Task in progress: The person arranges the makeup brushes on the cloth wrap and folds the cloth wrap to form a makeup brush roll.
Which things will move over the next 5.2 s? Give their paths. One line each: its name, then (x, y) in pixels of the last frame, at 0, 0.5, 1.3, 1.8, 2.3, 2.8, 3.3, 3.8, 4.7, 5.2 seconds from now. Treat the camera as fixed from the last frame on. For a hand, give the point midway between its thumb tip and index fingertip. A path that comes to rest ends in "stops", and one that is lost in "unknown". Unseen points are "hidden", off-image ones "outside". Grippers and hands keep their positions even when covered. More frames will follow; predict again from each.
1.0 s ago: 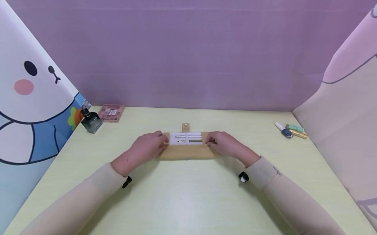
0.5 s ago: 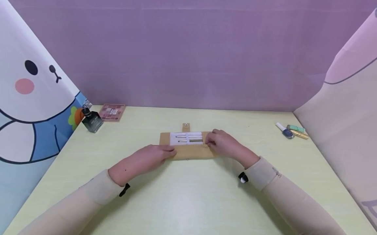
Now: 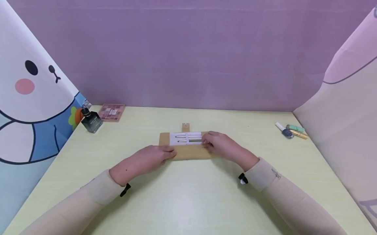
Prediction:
tan makeup brush wrap: (187, 146) (187, 146) (185, 153) stops
left hand: (169, 157) (170, 158) (167, 164) (166, 153) (166, 146) (168, 147) (177, 153) stops
right hand: (204, 145) (205, 156) (207, 159) (204, 152) (203, 148) (199, 144) (191, 144) (187, 144) (187, 147) (186, 149)

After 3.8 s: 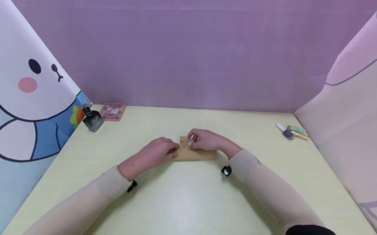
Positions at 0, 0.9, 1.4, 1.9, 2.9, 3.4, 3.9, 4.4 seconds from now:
right hand: (187, 143) (187, 146) (186, 149) (186, 150) (185, 152) stops

